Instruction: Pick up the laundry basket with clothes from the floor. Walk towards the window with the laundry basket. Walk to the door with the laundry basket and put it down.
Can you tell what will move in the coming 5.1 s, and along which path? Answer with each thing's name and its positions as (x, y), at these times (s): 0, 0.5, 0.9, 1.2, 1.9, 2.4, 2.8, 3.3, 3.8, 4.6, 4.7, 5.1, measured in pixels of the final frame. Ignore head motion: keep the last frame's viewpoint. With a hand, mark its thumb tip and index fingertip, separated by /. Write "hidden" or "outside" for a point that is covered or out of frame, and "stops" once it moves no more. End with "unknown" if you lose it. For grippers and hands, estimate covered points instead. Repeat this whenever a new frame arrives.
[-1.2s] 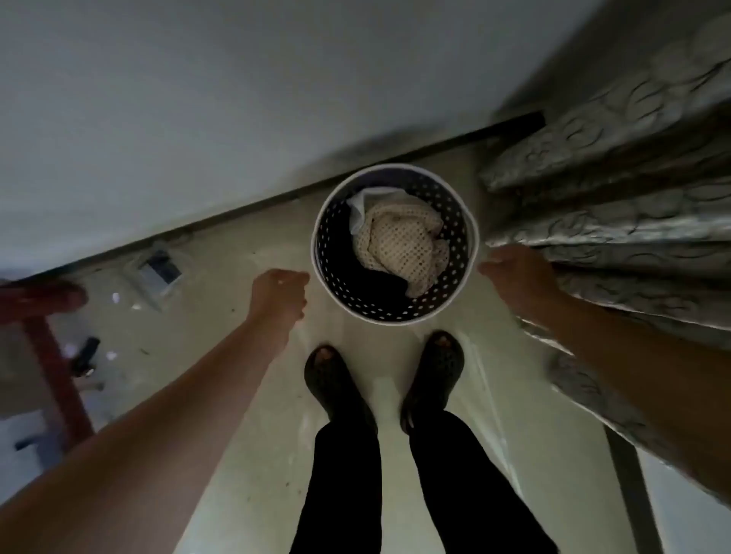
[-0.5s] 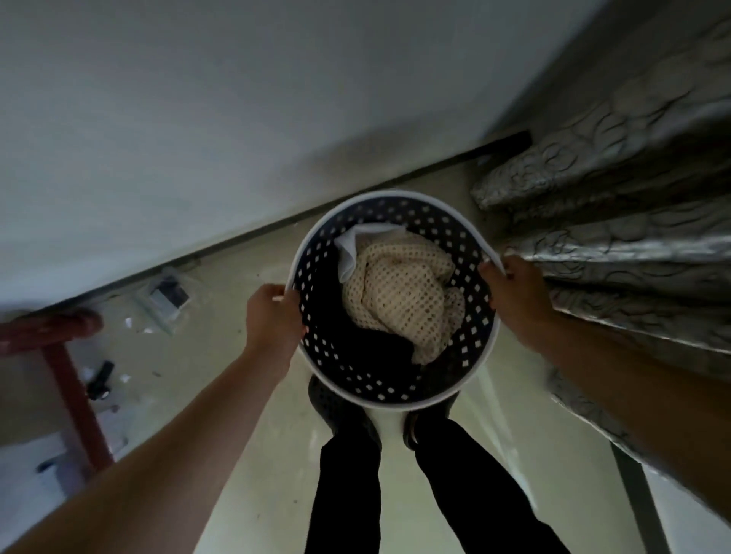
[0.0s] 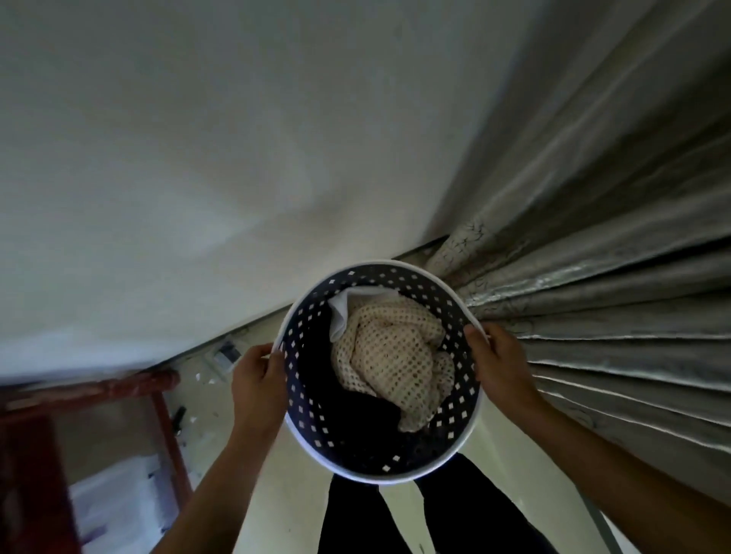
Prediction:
round perforated laundry basket with clothes: (380, 371) (401, 504) outside outside hidden hidden hidden hidden hidden hidden hidden hidden
left hand: (279, 352)/(290, 357) (245, 392)/(268, 401) (427, 530)/outside outside unknown
right hand: (467, 326)/(466, 340) (619, 496)/(587, 539) outside outside unknown

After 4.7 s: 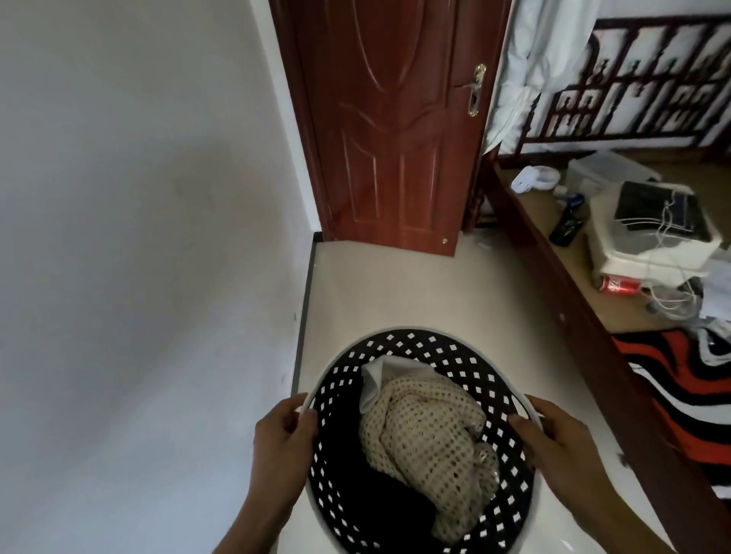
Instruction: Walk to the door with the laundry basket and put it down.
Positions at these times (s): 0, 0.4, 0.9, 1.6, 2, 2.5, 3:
round perforated laundry basket with clothes: (421, 449) (423, 290) (395, 195) (348, 149) (335, 156) (333, 226) (331, 250)
left hand: (315, 409)/(329, 401) (354, 269)/(363, 266) (344, 193)/(348, 190) (311, 153)/(312, 152) (310, 166)/(311, 166) (324, 240)/(322, 241) (323, 266)/(318, 267)
right hand: (511, 418)/(503, 400) (480, 274)/(473, 266) (432, 176)/(427, 174) (373, 137)/(368, 135) (344, 144)/(343, 145) (338, 212)/(340, 214) (336, 236)/(337, 236)

